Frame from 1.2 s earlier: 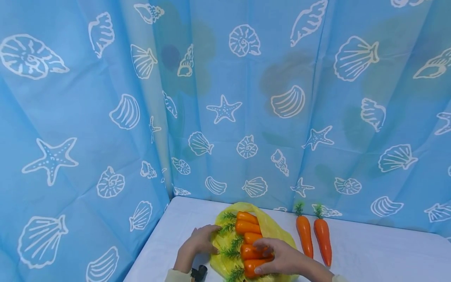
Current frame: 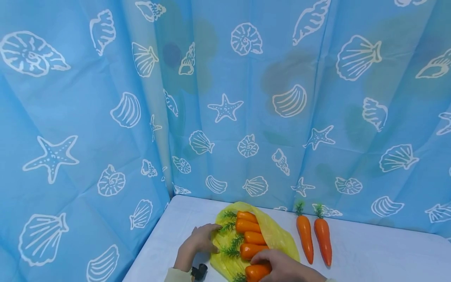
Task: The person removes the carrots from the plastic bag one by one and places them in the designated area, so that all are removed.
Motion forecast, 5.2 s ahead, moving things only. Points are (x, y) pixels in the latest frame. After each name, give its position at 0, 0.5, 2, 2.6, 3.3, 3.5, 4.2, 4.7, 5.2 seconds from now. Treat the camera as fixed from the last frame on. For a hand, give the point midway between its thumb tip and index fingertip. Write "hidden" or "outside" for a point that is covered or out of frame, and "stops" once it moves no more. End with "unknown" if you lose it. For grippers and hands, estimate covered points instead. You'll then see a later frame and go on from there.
orange toy carrot with green leaves: (262, 273) (260, 272) (261, 271) (257, 262) (258, 244) (262, 242) (283, 239) (298, 239) (305, 239)
right hand: (255, 268) (253, 270) (252, 269) (249, 254) (251, 231) (254, 229) (273, 222) (288, 220) (294, 220)

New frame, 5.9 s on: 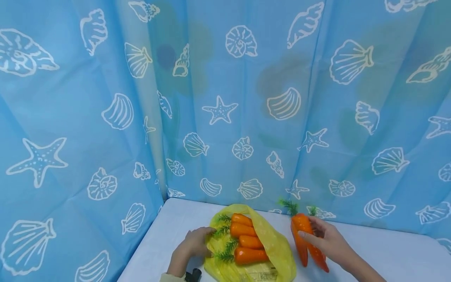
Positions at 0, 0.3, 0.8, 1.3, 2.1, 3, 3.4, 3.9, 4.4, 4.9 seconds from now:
orange toy carrot with green leaves: (310, 240) (315, 239) (322, 239) (328, 239) (344, 241) (346, 242) (345, 243) (345, 245) (343, 246) (340, 246)
right hand: (300, 222) (306, 220) (313, 220) (319, 219) (336, 220) (338, 222) (338, 224) (339, 226) (338, 229) (337, 231)

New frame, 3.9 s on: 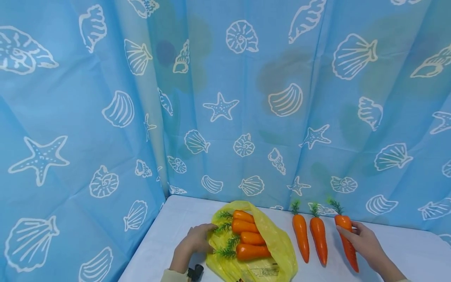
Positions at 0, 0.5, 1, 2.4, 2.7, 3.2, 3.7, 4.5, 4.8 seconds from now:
orange toy carrot with green leaves: (347, 241) (344, 242) (342, 243) stops
right hand: (340, 223) (340, 226) (339, 228) (338, 229) (339, 229) (339, 229) (347, 225) (337, 217) (327, 216)

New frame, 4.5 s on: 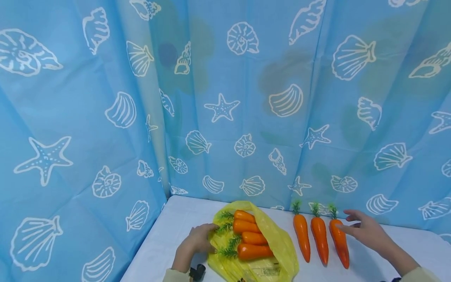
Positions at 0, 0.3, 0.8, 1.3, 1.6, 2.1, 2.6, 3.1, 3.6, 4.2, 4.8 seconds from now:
right hand: (337, 217) (328, 215) (304, 212) (289, 214) (276, 219) (258, 223) (251, 232) (255, 237) (256, 241) (258, 244) (256, 249)

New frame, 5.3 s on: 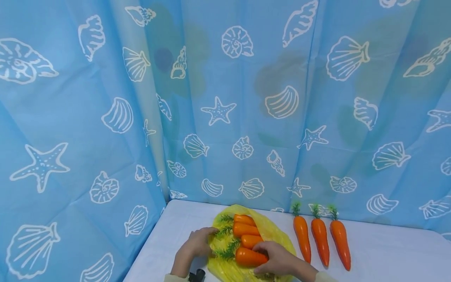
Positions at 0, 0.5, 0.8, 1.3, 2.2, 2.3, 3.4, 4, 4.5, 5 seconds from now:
orange toy carrot with green leaves: (256, 259) (256, 259) (255, 256) (257, 249) (260, 236) (262, 236) (288, 227) (310, 222) (333, 222) (351, 222)
right hand: (254, 256) (254, 258) (252, 255) (252, 248) (256, 232) (257, 231) (281, 218) (300, 211) (323, 210) (340, 210)

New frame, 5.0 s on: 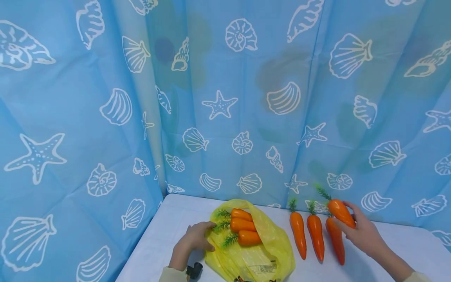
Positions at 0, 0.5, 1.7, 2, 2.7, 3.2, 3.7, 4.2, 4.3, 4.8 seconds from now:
orange toy carrot with green leaves: (347, 219) (363, 223) (365, 233) (365, 236) (361, 241) (360, 242) (360, 246) (361, 250) stops
right hand: (336, 208) (352, 212) (357, 227) (357, 232) (354, 239) (355, 242) (356, 241) (361, 231) (360, 229) (345, 221)

